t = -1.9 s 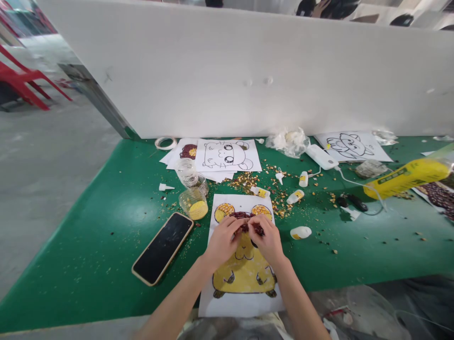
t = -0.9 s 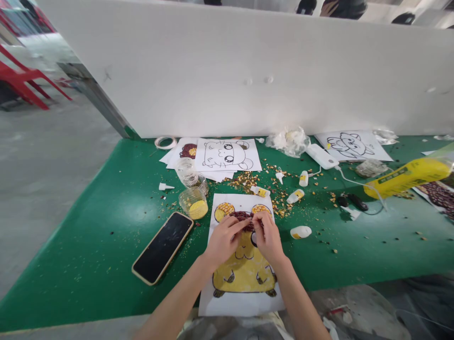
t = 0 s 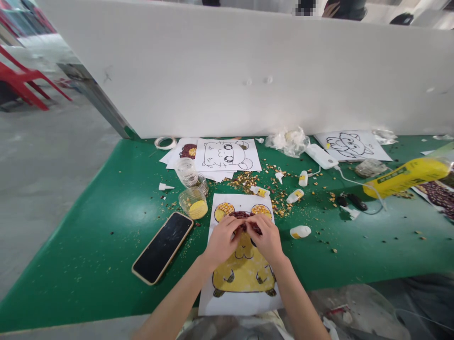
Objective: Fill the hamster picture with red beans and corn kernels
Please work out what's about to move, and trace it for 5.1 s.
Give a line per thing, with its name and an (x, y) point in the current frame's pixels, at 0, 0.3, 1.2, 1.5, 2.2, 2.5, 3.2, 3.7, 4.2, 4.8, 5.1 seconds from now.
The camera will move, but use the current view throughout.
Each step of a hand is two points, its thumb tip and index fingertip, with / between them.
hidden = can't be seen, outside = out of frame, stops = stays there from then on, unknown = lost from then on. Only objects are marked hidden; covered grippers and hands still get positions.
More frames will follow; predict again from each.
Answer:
left hand: (240, 228)/(248, 223) (241, 228)/(248, 224) (240, 228)/(248, 222) (241, 231)/(249, 222) (240, 229)/(250, 219) (240, 228)/(249, 216) (240, 230)/(251, 216) (240, 231)/(251, 217) (240, 231)/(251, 215) (241, 229)/(250, 214) (241, 231)/(249, 225)

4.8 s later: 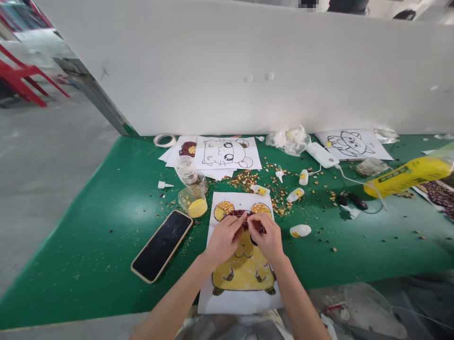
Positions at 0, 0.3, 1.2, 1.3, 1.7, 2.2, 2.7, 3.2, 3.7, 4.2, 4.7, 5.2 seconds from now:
left hand: (241, 228)/(250, 212) (241, 230)/(249, 224) (240, 233)/(251, 228) (241, 233)/(251, 229) (241, 234)/(250, 235) (240, 231)/(247, 230) (241, 229)/(248, 230) (241, 230)/(250, 226) (241, 229)/(249, 227) (241, 230)/(250, 228) (241, 228)/(250, 225) (241, 224)/(241, 214)
right hand: (250, 222)/(248, 223) (249, 222)/(244, 221) (251, 221)/(247, 226) (252, 222)/(248, 226) (253, 220)/(249, 225) (250, 226)/(248, 228) (249, 223)/(246, 226) (252, 221)/(248, 225) (250, 221)/(247, 224) (251, 222)/(246, 226) (260, 217)/(257, 225) (253, 217)/(249, 220)

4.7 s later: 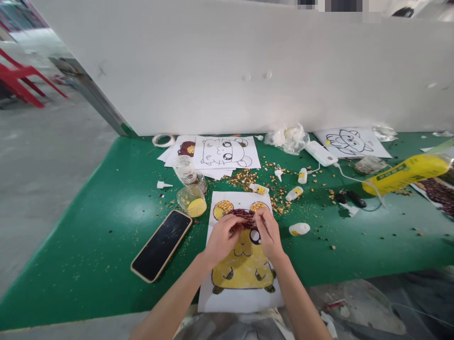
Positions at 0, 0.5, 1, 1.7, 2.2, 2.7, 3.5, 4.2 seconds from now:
left hand: (240, 227)/(249, 224) (240, 223)/(240, 213) (242, 222)/(239, 211) (239, 217)/(234, 238) (237, 214)/(236, 233) (237, 215)/(236, 223) (233, 218)/(231, 223) (238, 229)/(248, 220)
right hand: (259, 216)/(256, 224) (252, 216)/(248, 219) (245, 224)/(242, 225) (267, 211)/(264, 220) (260, 211)/(258, 217) (260, 212)/(259, 216) (257, 212)/(256, 217) (250, 220)/(245, 219)

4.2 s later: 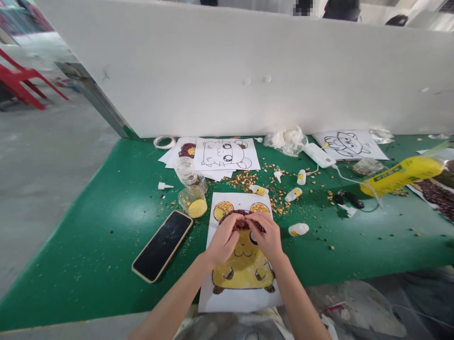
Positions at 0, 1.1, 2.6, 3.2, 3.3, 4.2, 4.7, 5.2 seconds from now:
left hand: (238, 229)/(248, 221) (237, 233)/(250, 222) (237, 234)/(246, 227) (236, 233)/(245, 228) (236, 233)/(246, 226) (244, 223)/(245, 227) (243, 221)/(245, 226) (245, 225)/(240, 234)

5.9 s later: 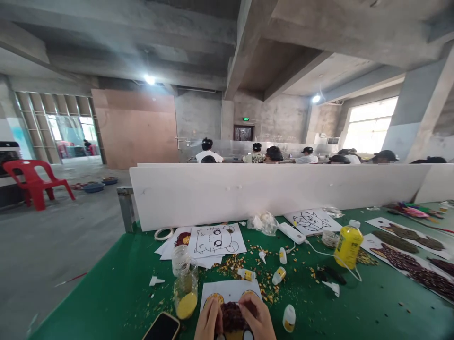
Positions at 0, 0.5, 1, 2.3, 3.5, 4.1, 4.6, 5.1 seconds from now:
left hand: (223, 300)/(222, 322) (237, 314)/(232, 322) (237, 306)/(235, 309) (232, 269)/(231, 262) (235, 271)/(231, 260) (237, 274)/(238, 274) (234, 277)/(237, 277) (233, 276)/(235, 276)
right hand: (241, 303)/(239, 307) (244, 298)/(243, 301) (244, 294)/(243, 295) (236, 275)/(232, 272) (238, 276)/(236, 274) (240, 274)/(238, 276) stops

